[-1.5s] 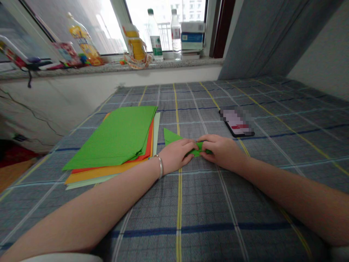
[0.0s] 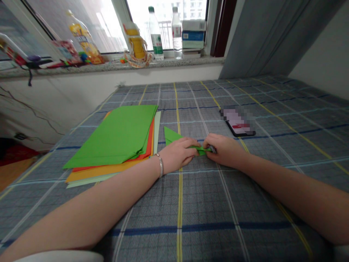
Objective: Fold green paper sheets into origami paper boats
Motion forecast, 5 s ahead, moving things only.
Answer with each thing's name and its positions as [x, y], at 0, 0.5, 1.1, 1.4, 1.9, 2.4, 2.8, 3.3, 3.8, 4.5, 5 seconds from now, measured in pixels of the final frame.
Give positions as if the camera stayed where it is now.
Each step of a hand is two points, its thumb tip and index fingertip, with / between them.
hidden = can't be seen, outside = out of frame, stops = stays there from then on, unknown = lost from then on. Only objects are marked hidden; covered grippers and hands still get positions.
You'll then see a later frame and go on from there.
folded green paper: [185, 142] [185, 142] [186, 143] [185, 143] [186, 142] [186, 142] [186, 134] [191, 132] [205, 135] stops
left hand: [195, 155]/[199, 156] [192, 157]/[195, 160] [193, 158]/[202, 157] [192, 158]/[199, 159] [191, 156]/[193, 162] [192, 159]/[193, 159] [189, 152]/[186, 151] [191, 148]/[196, 129] [194, 156]/[200, 145] [194, 161]/[200, 148] [188, 162]/[198, 151]
right hand: [209, 151]/[205, 150] [212, 154]/[204, 153] [204, 153]/[203, 147] [209, 152]/[204, 145] [215, 150]/[206, 146] [202, 155]/[208, 152] [207, 141]/[214, 143] [212, 143]/[210, 144] [202, 160]/[201, 160] [200, 160]/[199, 160] [198, 159]/[201, 157]

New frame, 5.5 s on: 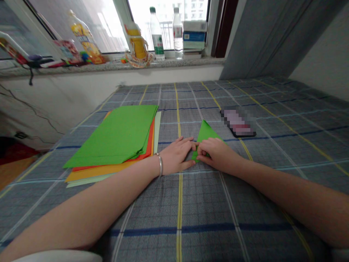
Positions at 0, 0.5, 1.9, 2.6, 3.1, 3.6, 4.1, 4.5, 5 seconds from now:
folded green paper: [206, 138] [206, 138] [206, 138] [205, 144] [204, 145] [204, 145] [205, 143] [204, 138] [202, 136]
left hand: [194, 162]/[195, 154] [194, 162]/[198, 162] [187, 165]/[188, 168] [188, 164]/[197, 165] [188, 163]/[194, 167] [185, 163]/[189, 169] [191, 152]/[195, 145] [193, 157]/[193, 142] [193, 148]/[191, 147]
right hand: [198, 157]/[201, 157] [200, 155]/[202, 156] [201, 155]/[200, 155] [201, 158]/[198, 150] [208, 156]/[200, 145] [212, 154]/[203, 143] [212, 147]/[209, 131] [211, 144]/[211, 123] [207, 143]/[206, 121]

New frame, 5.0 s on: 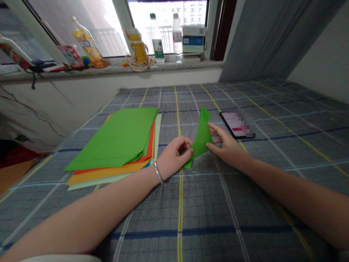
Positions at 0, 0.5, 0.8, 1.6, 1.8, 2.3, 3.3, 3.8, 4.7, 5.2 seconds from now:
folded green paper: [202, 138] [207, 135] [208, 137] [208, 138] [208, 138] [203, 140] [199, 138] [197, 140] [194, 141] [198, 144]
left hand: [193, 150]/[192, 149] [199, 157]/[200, 153] [203, 162]/[203, 154] [202, 159]/[200, 140] [201, 158]/[200, 139] [195, 148]/[194, 130] [192, 148]/[192, 128] [187, 144]/[188, 128] [185, 141]/[188, 132] [183, 139]/[189, 132]
right hand: [207, 145]/[206, 124] [203, 147]/[207, 122] [204, 148]/[207, 124] [204, 149]/[210, 123] [204, 149]/[209, 122] [206, 148]/[205, 123] [205, 141]/[202, 131] [208, 142]/[209, 135] [205, 141]/[212, 143] [212, 141]/[214, 140]

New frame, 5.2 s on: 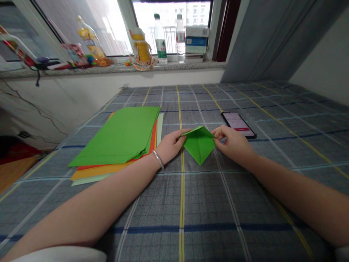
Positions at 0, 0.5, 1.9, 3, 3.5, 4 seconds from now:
left hand: [185, 137]/[191, 131] [185, 139]/[191, 133] [190, 152]/[198, 141] [195, 158]/[197, 143] [197, 158]/[195, 140] [198, 158]/[196, 140]
right hand: [214, 140]/[216, 139] [217, 139]/[218, 141] [214, 148]/[205, 145] [210, 158]/[206, 158] [202, 157]/[197, 144] [200, 148]/[195, 138]

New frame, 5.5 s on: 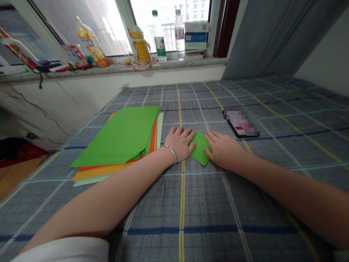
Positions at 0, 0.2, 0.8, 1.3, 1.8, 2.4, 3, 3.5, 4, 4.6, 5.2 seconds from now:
folded green paper: [201, 148] [201, 147] [202, 147] [202, 146] [200, 143] [199, 131] [205, 133] [207, 135] [206, 132] [200, 130] [206, 148]
left hand: [197, 143]/[197, 132] [196, 145]/[195, 132] [191, 151]/[186, 139] [194, 148]/[184, 142] [187, 132]/[188, 138] [198, 138]/[197, 142] [198, 139]/[188, 156] [200, 144]/[189, 155] [200, 141]/[191, 155] [200, 140]/[197, 147] [193, 140]/[194, 144]
right hand: [204, 149]/[205, 135] [207, 151]/[208, 138] [209, 153]/[218, 150] [208, 150]/[218, 145] [209, 141]/[213, 143] [207, 141]/[210, 145] [212, 131]/[217, 143] [226, 123]/[229, 137] unknown

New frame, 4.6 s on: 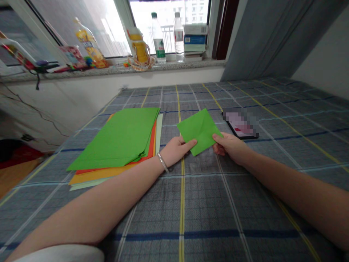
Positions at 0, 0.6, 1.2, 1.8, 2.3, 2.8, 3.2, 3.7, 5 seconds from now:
folded green paper: [200, 132] [205, 150] [204, 156] [196, 161] [205, 152] stops
left hand: [199, 142]/[197, 149] [193, 142]/[193, 146] [193, 147]/[196, 147] [191, 135]/[187, 143] [198, 151]/[196, 134] [194, 150]/[198, 131] [206, 172]/[210, 163] [206, 170]/[204, 165] [197, 149]/[196, 151]
right hand: [209, 135]/[215, 144] [211, 141]/[212, 143] [209, 145]/[207, 145] [204, 147]/[201, 150] [212, 140]/[209, 141] [215, 143]/[213, 141] [215, 142]/[213, 142] [208, 154]/[210, 154] [208, 154]/[212, 155]

